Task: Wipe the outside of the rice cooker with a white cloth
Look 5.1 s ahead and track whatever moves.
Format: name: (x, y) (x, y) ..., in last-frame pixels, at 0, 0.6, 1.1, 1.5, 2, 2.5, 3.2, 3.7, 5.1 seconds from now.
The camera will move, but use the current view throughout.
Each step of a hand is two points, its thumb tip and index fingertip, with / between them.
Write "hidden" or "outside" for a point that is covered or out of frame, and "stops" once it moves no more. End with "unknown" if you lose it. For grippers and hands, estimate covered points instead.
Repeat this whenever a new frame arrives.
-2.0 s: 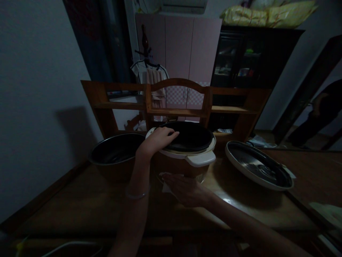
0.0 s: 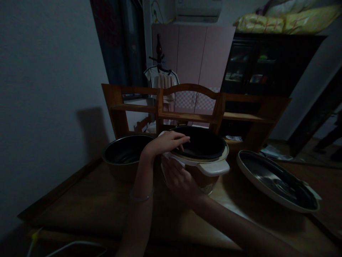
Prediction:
white cloth: (171, 160) (174, 187) (218, 190) (188, 181) (194, 185) (182, 176) (207, 193) (196, 184) (194, 184)
right hand: (170, 178)/(162, 164) (179, 203)/(171, 192) (218, 213)/(206, 203) (195, 193)/(182, 186) (196, 198)/(187, 188) (184, 191)/(176, 178) (211, 210)/(202, 197) (200, 200)/(190, 187) (197, 201)/(188, 186)

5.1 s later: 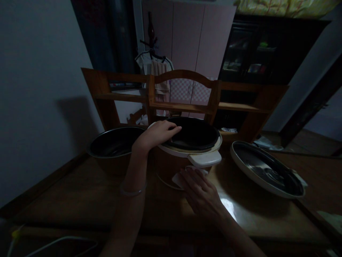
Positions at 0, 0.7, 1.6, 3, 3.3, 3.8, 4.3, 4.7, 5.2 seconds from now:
white cloth: (186, 176) (176, 172) (197, 177) (229, 177) (222, 174) (222, 178) (225, 188) stops
right hand: (188, 192)/(179, 177) (181, 184)/(171, 173) (202, 185)/(194, 175) (232, 180)/(227, 169) (236, 171)/(221, 166) (225, 174)/(221, 171) (227, 183)/(223, 181) stops

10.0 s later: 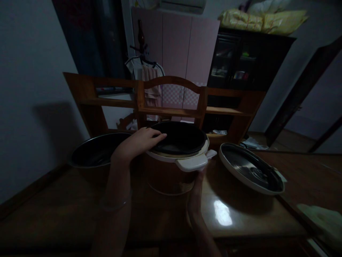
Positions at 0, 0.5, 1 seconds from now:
white cloth: hidden (209, 152) (203, 164)

